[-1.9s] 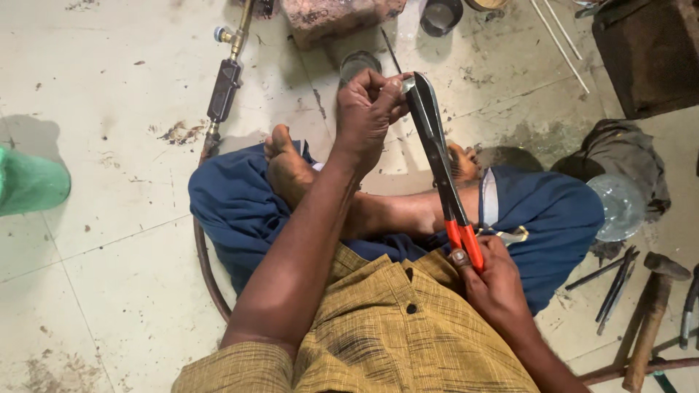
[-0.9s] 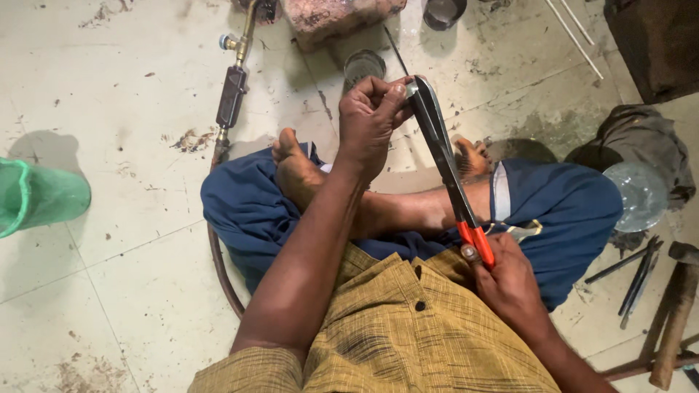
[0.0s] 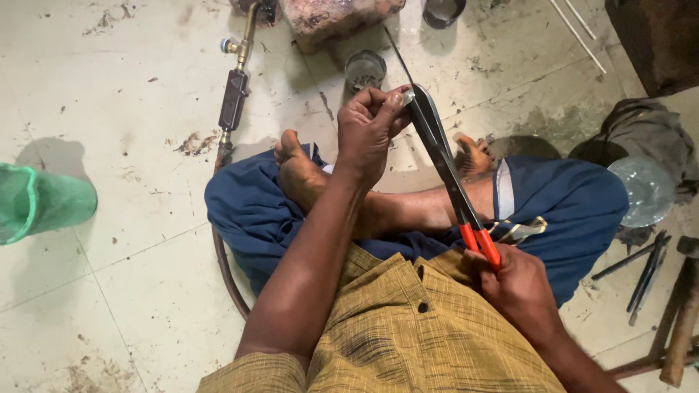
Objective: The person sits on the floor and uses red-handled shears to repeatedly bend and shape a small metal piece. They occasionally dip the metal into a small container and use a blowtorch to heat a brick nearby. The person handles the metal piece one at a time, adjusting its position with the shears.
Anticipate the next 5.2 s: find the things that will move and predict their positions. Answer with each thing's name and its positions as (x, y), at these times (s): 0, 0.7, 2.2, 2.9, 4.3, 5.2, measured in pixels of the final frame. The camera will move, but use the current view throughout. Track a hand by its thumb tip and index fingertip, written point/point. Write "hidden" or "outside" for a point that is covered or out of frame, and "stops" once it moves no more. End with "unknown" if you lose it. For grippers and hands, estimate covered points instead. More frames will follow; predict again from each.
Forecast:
red-handled shears: (455, 190) (452, 189) (457, 203) (451, 199) (453, 201) (496, 248)
small metal piece: (406, 97) (410, 98) (410, 113) (409, 111) (409, 114) (399, 113)
left hand: (397, 93)/(397, 102) (398, 96)/(396, 104) (401, 113)/(401, 119) (403, 114)/(402, 118) (404, 115)/(404, 120) (394, 106)/(396, 109)
right hand: (478, 265)/(474, 248) (457, 249)/(461, 242) (483, 273)/(486, 255) (467, 260)/(465, 249) (465, 260)/(467, 250) (504, 304)/(520, 312)

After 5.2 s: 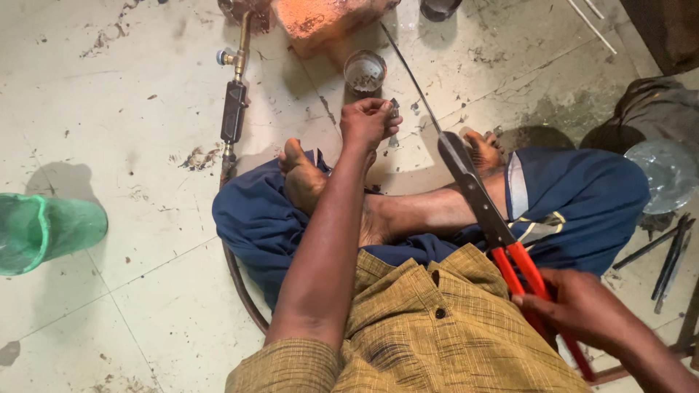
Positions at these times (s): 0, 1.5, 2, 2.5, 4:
red-handled shears: (502, 240) (439, 178) (438, 179) (436, 175) (442, 183)
small metal piece: (393, 109) (381, 85) (385, 81) (387, 88) (386, 93)
left hand: (387, 103)/(390, 106) (370, 81)/(368, 88) (376, 78)/(372, 85) (379, 82)/(376, 89) (380, 88)/(379, 93)
right hand: (515, 297)/(532, 303) (461, 248)/(456, 241) (459, 251)/(451, 244) (450, 236)/(453, 237) (464, 247)/(468, 239)

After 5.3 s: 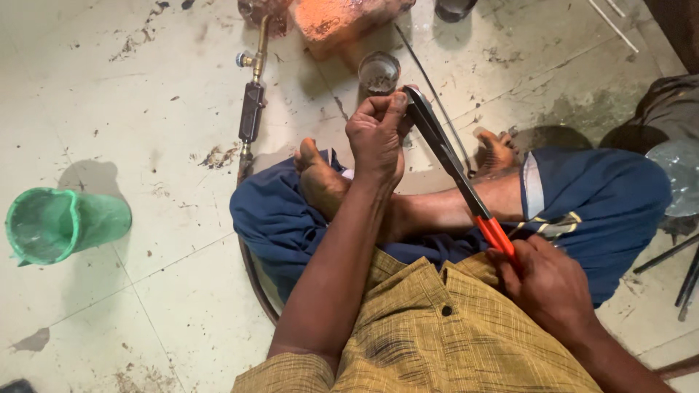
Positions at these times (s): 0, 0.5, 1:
right hand: (492, 260)/(500, 248) (493, 258)/(484, 231) (475, 245)/(479, 239)

